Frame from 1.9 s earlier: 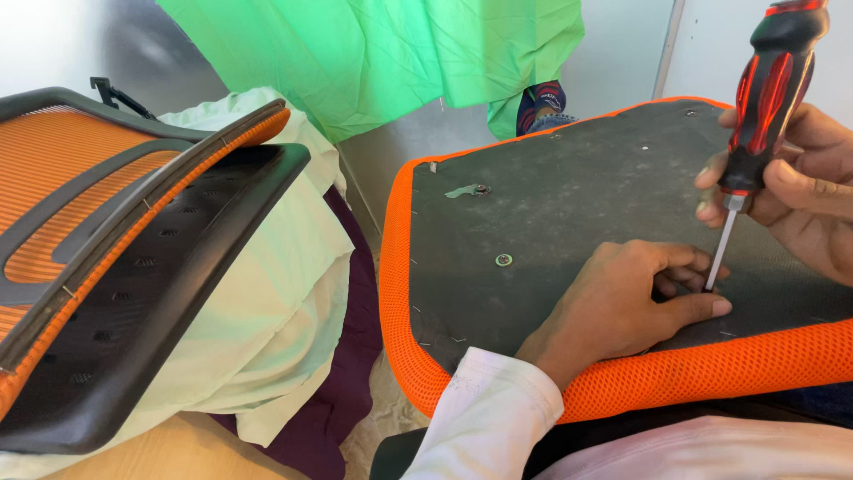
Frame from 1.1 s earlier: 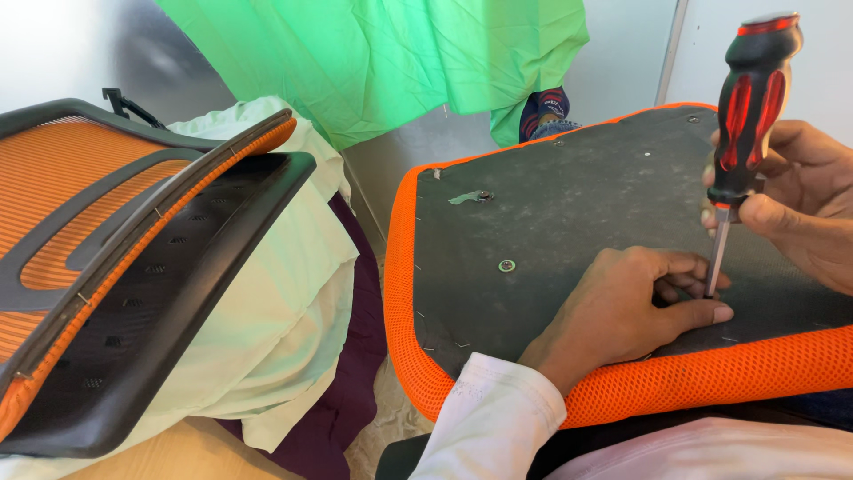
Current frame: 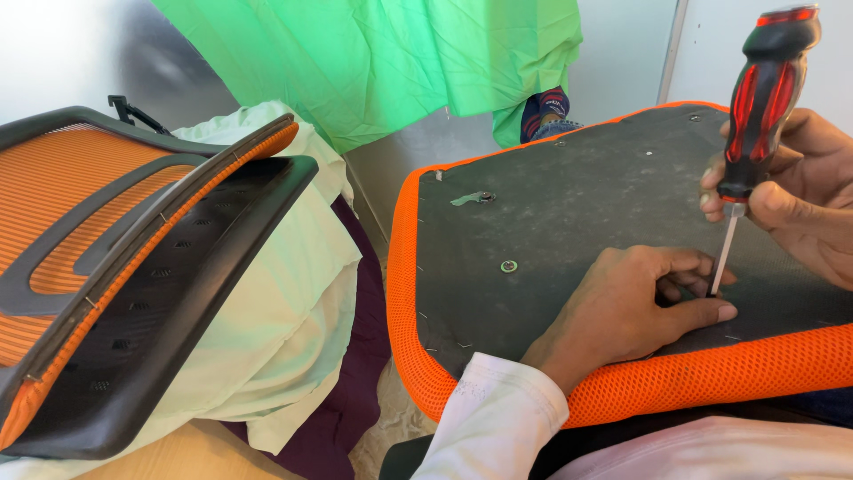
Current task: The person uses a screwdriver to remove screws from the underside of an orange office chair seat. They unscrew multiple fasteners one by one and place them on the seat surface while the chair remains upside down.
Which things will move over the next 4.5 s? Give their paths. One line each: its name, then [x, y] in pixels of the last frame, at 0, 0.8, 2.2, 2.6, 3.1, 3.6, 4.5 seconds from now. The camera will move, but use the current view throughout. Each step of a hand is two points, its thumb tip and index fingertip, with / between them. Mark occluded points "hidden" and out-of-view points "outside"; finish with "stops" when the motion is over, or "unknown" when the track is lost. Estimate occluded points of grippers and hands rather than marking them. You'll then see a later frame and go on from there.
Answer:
red and black screwdriver: [754, 144] [744, 147] [742, 141] [763, 140] [752, 141] [731, 146] [738, 142]
left hand: [730, 317]/[722, 282] [730, 310]/[721, 279] [738, 307]/[733, 289] [742, 310]/[721, 292] [734, 308]/[711, 293] [718, 270]/[718, 262] [738, 286]/[732, 276]
right hand: [755, 185]/[731, 143] [753, 190]/[718, 151] [770, 181]/[717, 141] [760, 186]/[717, 139] [758, 181]/[722, 141] [749, 193]/[701, 157] [763, 171]/[703, 147]

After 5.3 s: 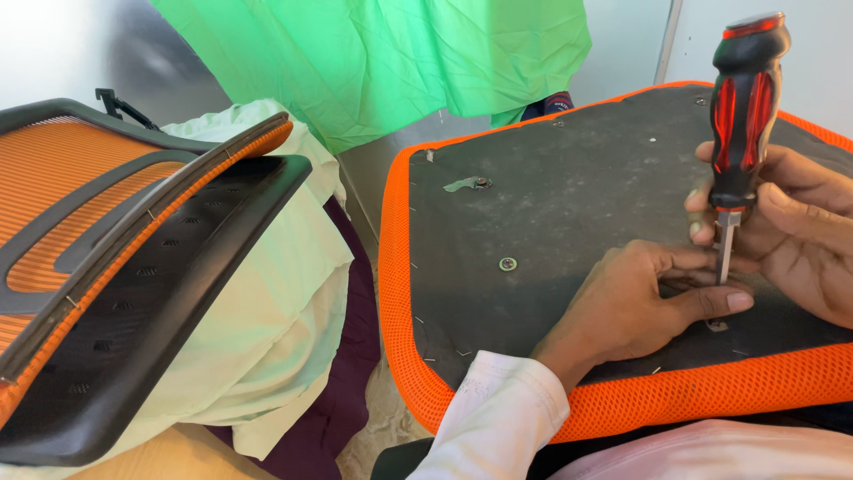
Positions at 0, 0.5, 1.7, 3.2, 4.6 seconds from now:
red and black screwdriver: [738, 153] [757, 148] [764, 147] [749, 153] [727, 168]
left hand: [751, 304]/[740, 288] [745, 304]/[742, 286] [745, 317]/[729, 287] [731, 310]/[725, 290] [726, 298]/[727, 288]
right hand: [767, 190]/[708, 157] [804, 194]/[733, 159] [760, 194]/[724, 155] [766, 198]/[709, 185] [767, 194]/[722, 184]

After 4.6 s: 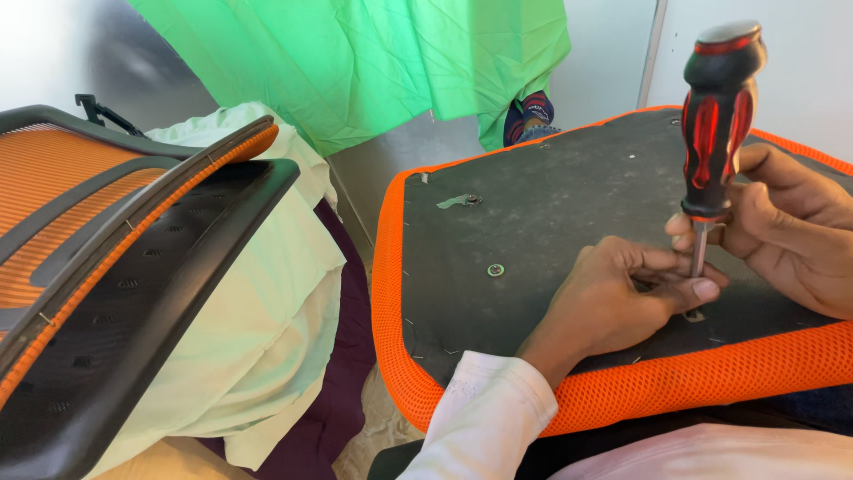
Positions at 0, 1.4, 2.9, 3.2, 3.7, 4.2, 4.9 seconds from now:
red and black screwdriver: [712, 163] [715, 143] [699, 147] [705, 146] [714, 141] [712, 138] [724, 137]
left hand: [715, 291]/[716, 281] [725, 304]/[705, 293] stops
right hand: [752, 188]/[707, 179] [712, 219]/[685, 167] [714, 222]/[681, 179] [698, 239]/[682, 182] [704, 226]/[674, 176] [715, 213]/[670, 166] [707, 215]/[685, 174]

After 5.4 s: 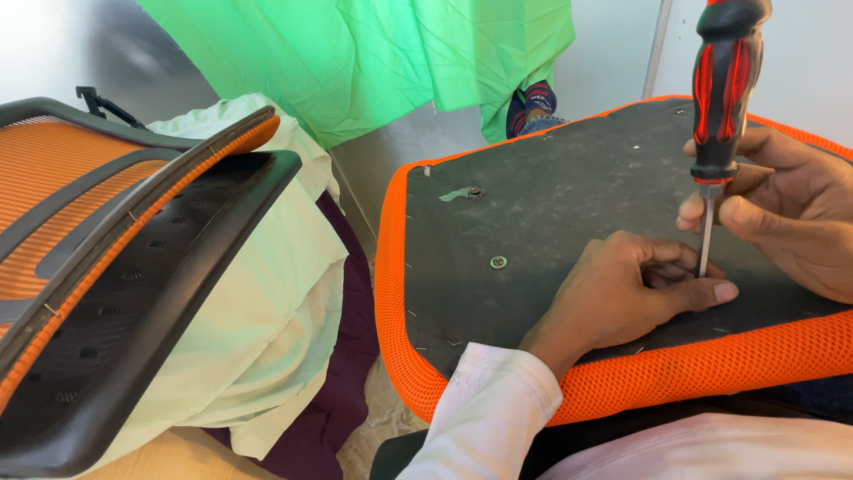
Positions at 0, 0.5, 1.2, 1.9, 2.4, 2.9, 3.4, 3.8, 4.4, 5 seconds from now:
left hand: [727, 298]/[713, 289] [724, 299]/[707, 289] [726, 296]/[710, 288] [726, 296]/[713, 282] [727, 295]/[717, 281] [717, 292]/[719, 273] [730, 302]/[689, 288] [725, 289]/[718, 274] [728, 310]/[701, 290] [729, 317]/[699, 284]
right hand: [723, 207]/[693, 160] [727, 197]/[691, 146] [719, 205]/[688, 162] [719, 205]/[689, 161] [735, 195]/[703, 157] [745, 176]/[702, 144] [710, 216]/[682, 167] [722, 207]/[682, 157] [711, 211]/[694, 148] [704, 223]/[685, 155]

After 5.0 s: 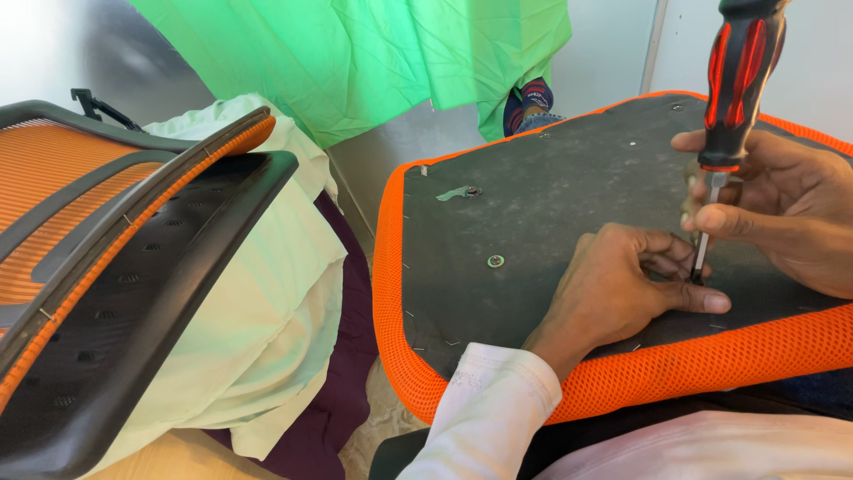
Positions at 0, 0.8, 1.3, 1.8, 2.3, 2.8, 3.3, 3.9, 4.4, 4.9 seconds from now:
red and black screwdriver: [728, 123] [728, 119] [726, 118] [721, 121] [743, 127] [740, 125] [703, 124] [714, 120] [766, 106] [765, 111]
black screw: [696, 277] [693, 291] [691, 299] [691, 297] [694, 290] [697, 283] [699, 276] [697, 278] [659, 240] [624, 246]
left hand: [726, 311]/[697, 279] [715, 286]/[699, 278] [714, 277]/[704, 267] [701, 275]/[720, 262] [705, 282]/[703, 267] [717, 287]/[693, 272] [723, 303]/[695, 289] [717, 301]/[706, 272] [689, 252]/[665, 235] [649, 259]/[642, 227]
right hand: [702, 217]/[682, 149] [730, 200]/[684, 146] [718, 195]/[687, 144] [714, 199]/[691, 141] [705, 229]/[691, 158] [707, 229]/[684, 160] [712, 214]/[688, 148] [711, 210]/[689, 141] [722, 182]/[717, 108] [711, 174]/[716, 110]

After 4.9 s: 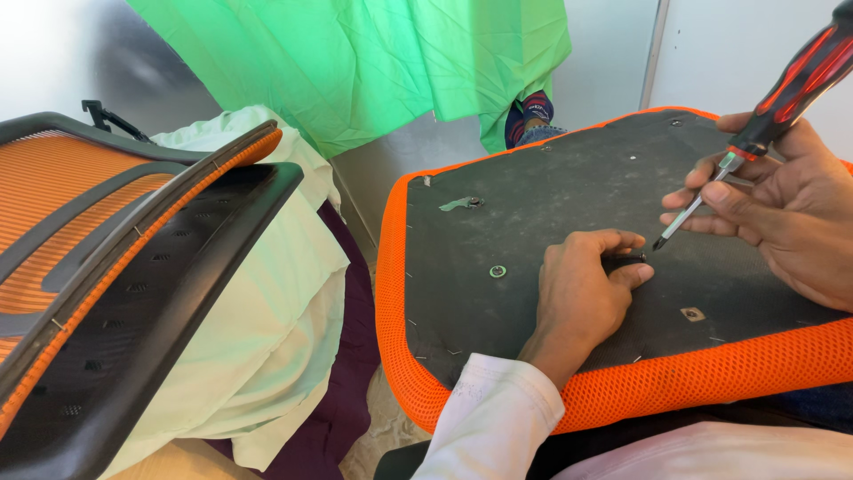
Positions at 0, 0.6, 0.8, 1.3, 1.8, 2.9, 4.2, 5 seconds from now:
red and black screwdriver: [762, 128] [754, 130] [752, 133] [737, 137] [659, 121] [812, 219] [796, 181] [808, 189]
black screw: [626, 259] [549, 249] [549, 249] [549, 249] [566, 262] [559, 251] hidden [614, 258]
left hand: [651, 271]/[644, 239] [552, 286]/[532, 255] [537, 281]/[526, 259] [592, 281]/[559, 238] [574, 277]/[558, 261] [657, 314]/[577, 248] [654, 272]/[654, 235] [707, 327]/[671, 267]
right hand: [711, 188]/[715, 127] [703, 195]/[709, 129] [701, 200]/[705, 131] [695, 211]/[693, 150] [613, 193]/[623, 89] [793, 196]/[773, 191] [801, 153]/[787, 160] [811, 193]/[801, 183]

